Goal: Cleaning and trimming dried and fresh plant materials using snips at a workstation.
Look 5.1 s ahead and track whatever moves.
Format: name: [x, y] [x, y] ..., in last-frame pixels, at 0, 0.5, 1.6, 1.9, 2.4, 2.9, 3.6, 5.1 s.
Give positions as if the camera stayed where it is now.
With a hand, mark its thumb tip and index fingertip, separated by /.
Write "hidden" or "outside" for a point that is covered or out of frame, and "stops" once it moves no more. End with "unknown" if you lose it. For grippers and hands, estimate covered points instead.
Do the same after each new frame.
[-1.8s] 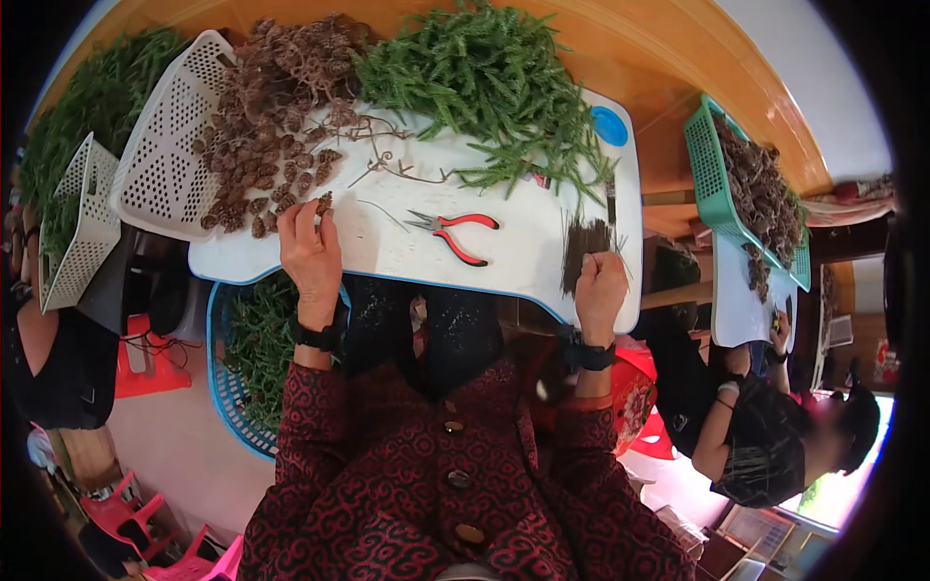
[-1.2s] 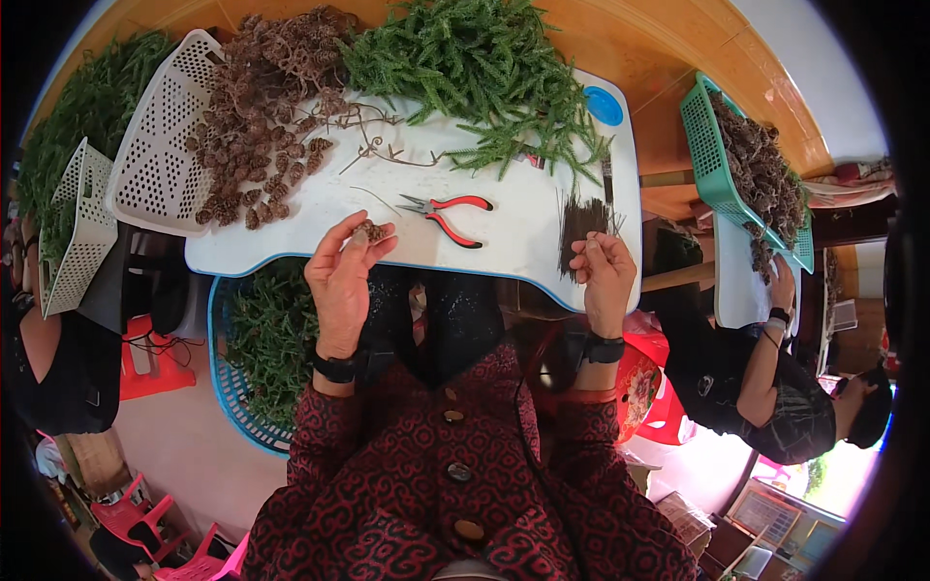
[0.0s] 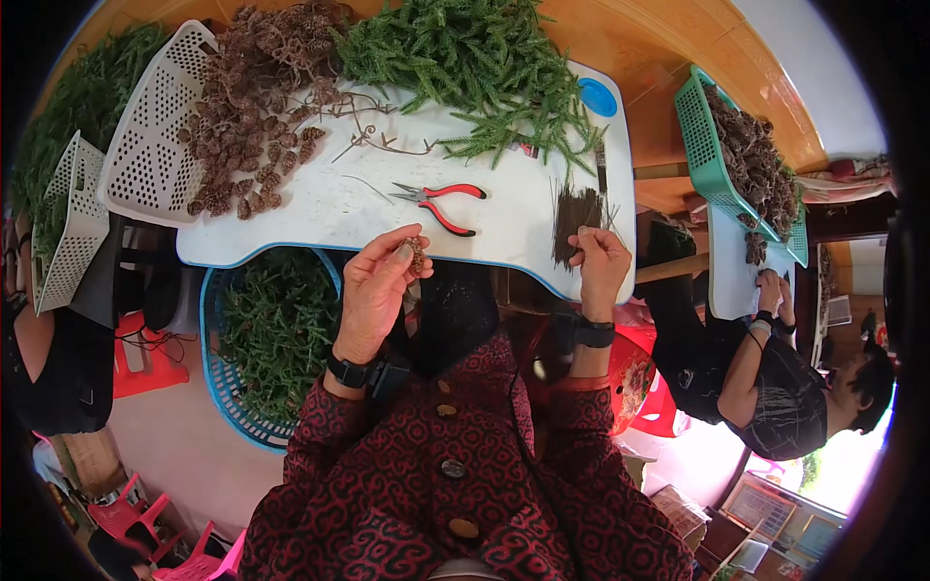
small brown pine cone: [416, 257] [417, 258] [426, 267] [427, 269] [446, 278] [449, 267] [442, 269] [447, 286]
thin dark wire strand: hidden hidden [471, 281] [459, 275] [456, 262] [465, 261] [457, 279] hidden
right hand: [582, 227]/[579, 231] [586, 228]/[584, 232] [481, 286]/[477, 279] [471, 293]/[467, 286] [469, 279]/[468, 270] [472, 277]/[472, 272] [462, 290]/[462, 284] [466, 286]/[463, 271]

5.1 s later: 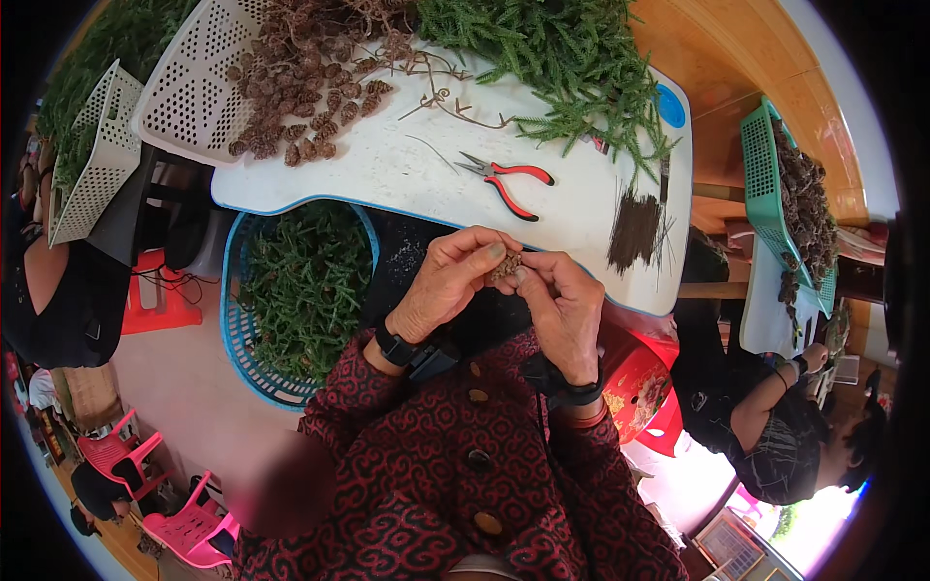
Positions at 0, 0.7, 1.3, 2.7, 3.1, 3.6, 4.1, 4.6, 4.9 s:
small brown pine cone: [506, 269] [504, 269] [504, 271] [492, 290] [487, 287] [485, 276] [496, 278] [497, 267] [493, 271]
thin dark wire strand: hidden hidden hidden [514, 280] [509, 275] [516, 251] [509, 256] [508, 239] [514, 238]
left hand: [494, 252]/[515, 246] [489, 254]/[509, 245] [492, 258]/[512, 253] [486, 273]/[500, 275] [486, 275]/[499, 274] [478, 264]/[490, 263] [492, 271]/[502, 266] [504, 273]/[511, 255] [503, 277]/[513, 257]
right hand: [525, 272]/[524, 257] [528, 277]/[531, 276] [525, 275]/[529, 275] [532, 274]/[532, 272] [527, 269]/[526, 267] [538, 263]/[540, 255] [522, 267]/[524, 251] [512, 267]/[512, 261] [511, 273]/[513, 268]

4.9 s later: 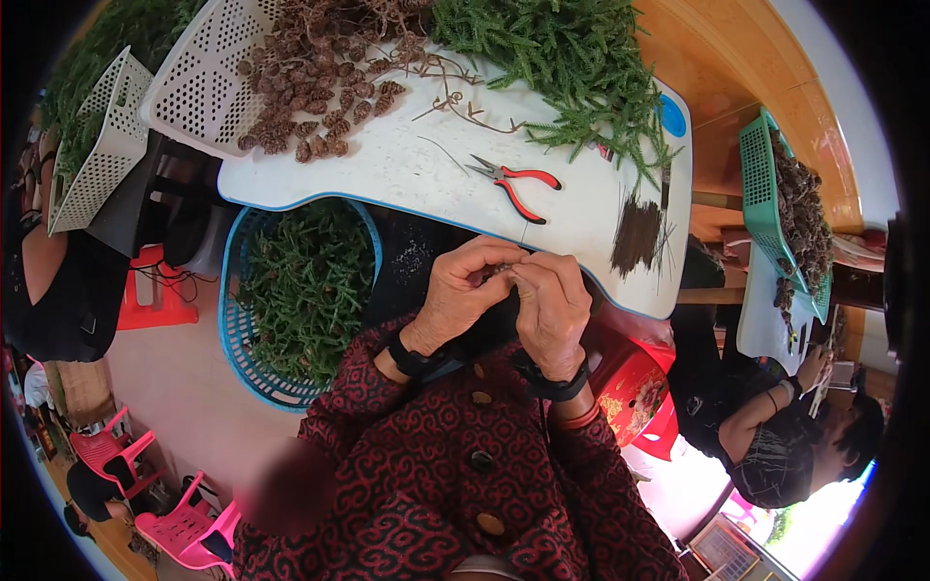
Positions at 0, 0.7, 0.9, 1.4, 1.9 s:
right hand: [520, 273]/[523, 269] [512, 272]/[518, 268] [511, 273]/[516, 272] [517, 270]/[525, 272] [532, 250]/[539, 259]

